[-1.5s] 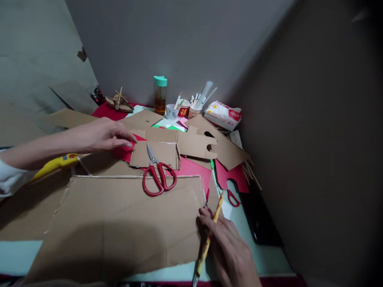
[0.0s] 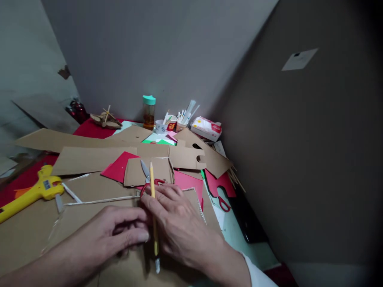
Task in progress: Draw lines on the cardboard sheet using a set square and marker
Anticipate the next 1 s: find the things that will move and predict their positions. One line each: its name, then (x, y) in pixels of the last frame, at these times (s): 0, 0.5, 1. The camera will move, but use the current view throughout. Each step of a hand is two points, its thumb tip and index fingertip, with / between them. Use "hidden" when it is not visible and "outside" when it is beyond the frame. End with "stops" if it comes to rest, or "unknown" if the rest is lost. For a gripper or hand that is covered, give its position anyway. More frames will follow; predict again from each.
yellow pencil: (154, 215) (208, 185) (208, 186)
right hand: (150, 225)/(140, 205) (207, 205)/(198, 194) (210, 189)/(204, 180)

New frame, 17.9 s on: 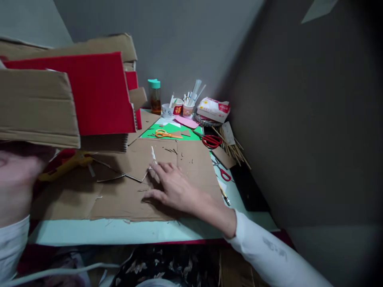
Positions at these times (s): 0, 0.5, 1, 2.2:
right hand: (146, 195)/(152, 173) (170, 169)/(172, 161) (164, 170)/(166, 164) (163, 166)/(162, 159)

